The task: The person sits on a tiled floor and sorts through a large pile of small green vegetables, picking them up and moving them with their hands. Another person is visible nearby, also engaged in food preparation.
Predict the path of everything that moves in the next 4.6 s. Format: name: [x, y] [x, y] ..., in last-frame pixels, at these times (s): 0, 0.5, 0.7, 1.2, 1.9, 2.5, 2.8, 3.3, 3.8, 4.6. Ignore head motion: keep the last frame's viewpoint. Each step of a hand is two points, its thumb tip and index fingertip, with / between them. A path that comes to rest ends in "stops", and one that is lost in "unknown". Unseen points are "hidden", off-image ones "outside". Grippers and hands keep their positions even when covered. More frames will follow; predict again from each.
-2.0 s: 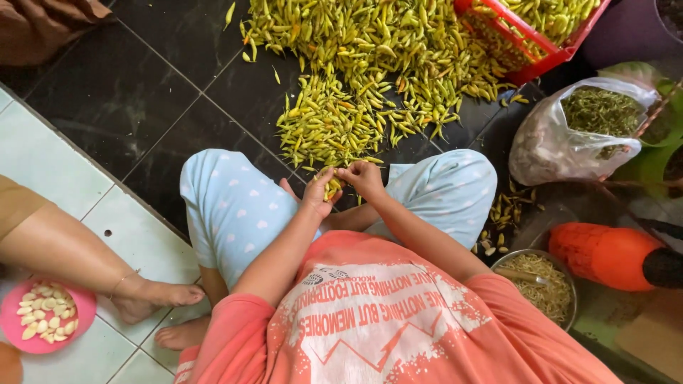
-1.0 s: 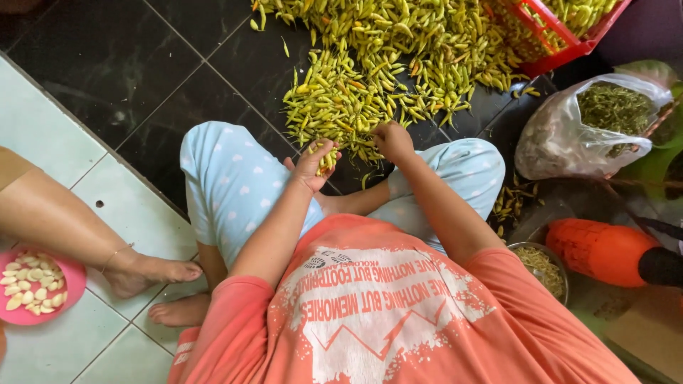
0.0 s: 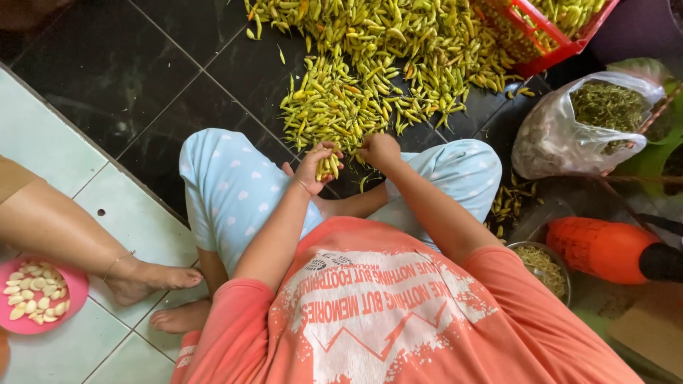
handful of green chilies: [329, 166] [327, 166] [326, 164] [337, 171] [333, 167] [339, 163] [345, 141] [378, 154] [420, 118] hidden
left hand: [331, 144]/[333, 145] [331, 150]/[327, 146] [331, 151]/[329, 143] [343, 154]/[341, 149] [339, 148]/[337, 146] [345, 145]/[341, 143] [355, 132]/[350, 130] [394, 147]/[394, 135] [369, 161]/[378, 153] [306, 155]/[298, 144]
right hand: [359, 149]/[363, 143] [361, 160]/[360, 150] [358, 148]/[360, 144] [345, 143]/[348, 142] [349, 134]/[353, 135] [363, 135]/[358, 123] [368, 126]/[353, 120] [395, 118]/[385, 115] [430, 104]/[418, 99] [350, 186]/[359, 183]

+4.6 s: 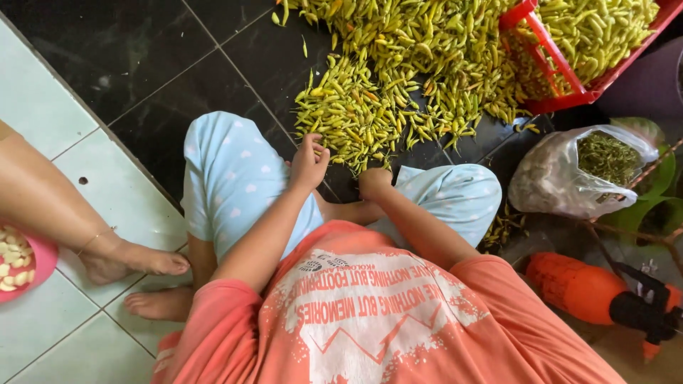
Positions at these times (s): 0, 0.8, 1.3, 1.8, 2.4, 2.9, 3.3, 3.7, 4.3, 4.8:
left hand: [326, 150]/[319, 138] [328, 152]/[316, 140] [331, 150]/[317, 138] [331, 151]/[318, 139] [331, 153]/[319, 140] [353, 162]/[349, 154] [371, 158]/[373, 151] [367, 162]/[362, 157] [367, 172]/[363, 166] [366, 182]/[365, 174]
right hand: [358, 187]/[366, 185] [356, 134]/[370, 103] [381, 114]/[391, 87] [381, 102]/[373, 75] [379, 150]/[377, 128] [384, 139]/[385, 132] [364, 163]/[365, 162] [367, 162]/[368, 159] [366, 170]/[367, 167] [367, 166]/[368, 174]

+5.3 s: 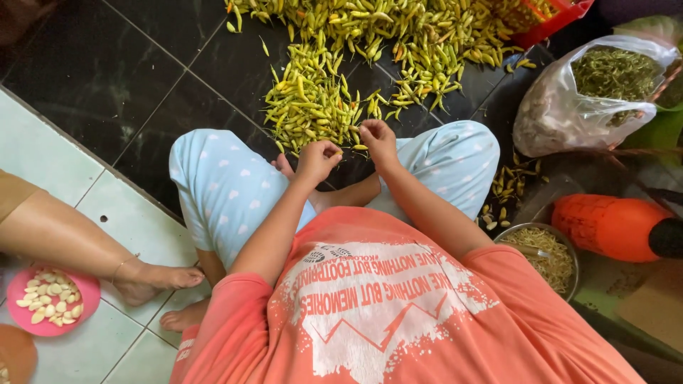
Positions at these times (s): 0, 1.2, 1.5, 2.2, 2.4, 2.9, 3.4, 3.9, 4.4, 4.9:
handful of green chilies: hidden hidden hidden hidden [308, 161] [317, 156] [330, 166] [315, 159] [326, 164] [315, 163]
left hand: [342, 155]/[340, 148] [323, 115]/[313, 116] [342, 156]/[340, 146] [314, 152]/[315, 148] [311, 146]/[310, 145] [329, 147]/[329, 146] [326, 147]/[331, 150] [315, 141]/[314, 140] [348, 163]/[346, 157] [316, 144]/[323, 147]
right hand: [361, 127]/[363, 123] [485, 121]/[498, 110] [348, 152]/[353, 143] [334, 134]/[331, 125] [323, 128]/[323, 124] [329, 156]/[333, 152] [330, 165]/[330, 164] [334, 117]/[339, 108] [343, 156]/[346, 156] [349, 135]/[348, 133]

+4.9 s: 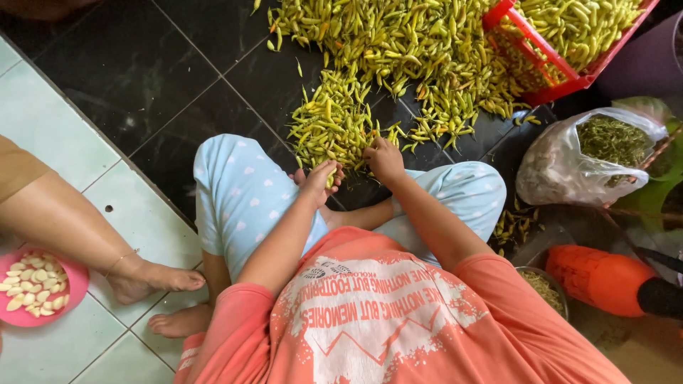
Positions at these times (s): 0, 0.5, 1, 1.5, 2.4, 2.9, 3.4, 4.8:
handful of green chilies: [331, 179] [337, 175] [334, 177] [338, 181] [332, 175] [333, 172] [340, 174] [348, 189]
left hand: [336, 161]/[341, 165] [353, 173]/[350, 170] [335, 159]/[341, 164] [340, 166]/[338, 164] [336, 159]/[335, 158] [335, 156]/[337, 155] [345, 164]/[343, 155] [364, 179]/[362, 175]
right hand: [367, 157]/[367, 155] [350, 165]/[353, 167] [385, 158]/[396, 143] [392, 148]/[391, 144] [352, 196]/[353, 199] [355, 145]/[360, 134] [369, 143]/[368, 140] [364, 170]/[366, 177]

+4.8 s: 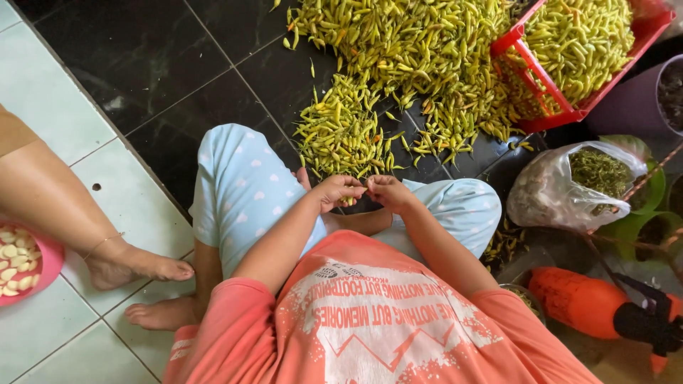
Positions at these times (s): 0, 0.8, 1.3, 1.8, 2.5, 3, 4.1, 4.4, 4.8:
handful of green chilies: [348, 198] [338, 179] [339, 180] [332, 176] [336, 173] [339, 166] [333, 175] [343, 178] [345, 185]
left hand: [365, 190]/[362, 186] [343, 166]/[342, 162] [343, 161]/[340, 162] [337, 159]/[337, 161] [342, 161]/[340, 156] [342, 148]/[341, 150] [340, 161]/[340, 157] [347, 161]/[350, 161] [353, 171]/[349, 169]
right hand: [365, 181]/[366, 188] [361, 144]/[365, 140] [350, 169]/[355, 174] [349, 206]/[347, 204] [385, 144]/[390, 140] [354, 161]/[353, 162] [359, 173]/[360, 172] [384, 178]/[388, 172] [359, 177]/[362, 176]

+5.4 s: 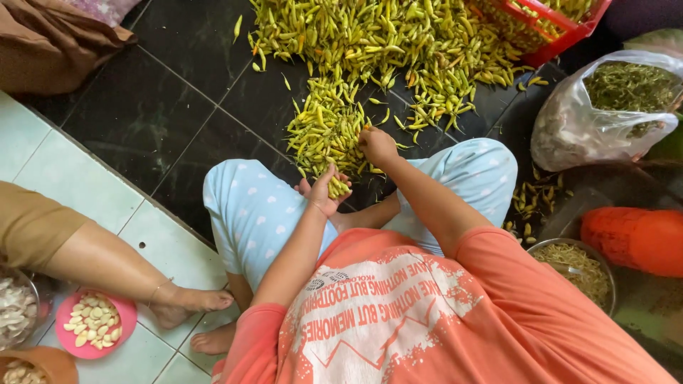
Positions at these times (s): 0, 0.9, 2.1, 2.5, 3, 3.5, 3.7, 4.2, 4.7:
handful of green chilies: [337, 187] [346, 194] [342, 185] [342, 179] [346, 186] [340, 169] [356, 163] [386, 163] outside
left hand: [332, 164]/[337, 176] [354, 180]/[356, 175] [343, 165]/[344, 168] [339, 161]/[347, 159] [349, 165]/[350, 167] [326, 150]/[337, 157] [349, 151]/[358, 153] [386, 164]/[394, 152] [286, 163]/[287, 158]
right hand: [361, 148]/[360, 141] [371, 149]/[372, 139] [365, 145]/[374, 141] [370, 139]/[374, 136] [352, 180]/[356, 177] [351, 147]/[345, 143] [359, 137]/[346, 135] [396, 142]/[387, 137] outside

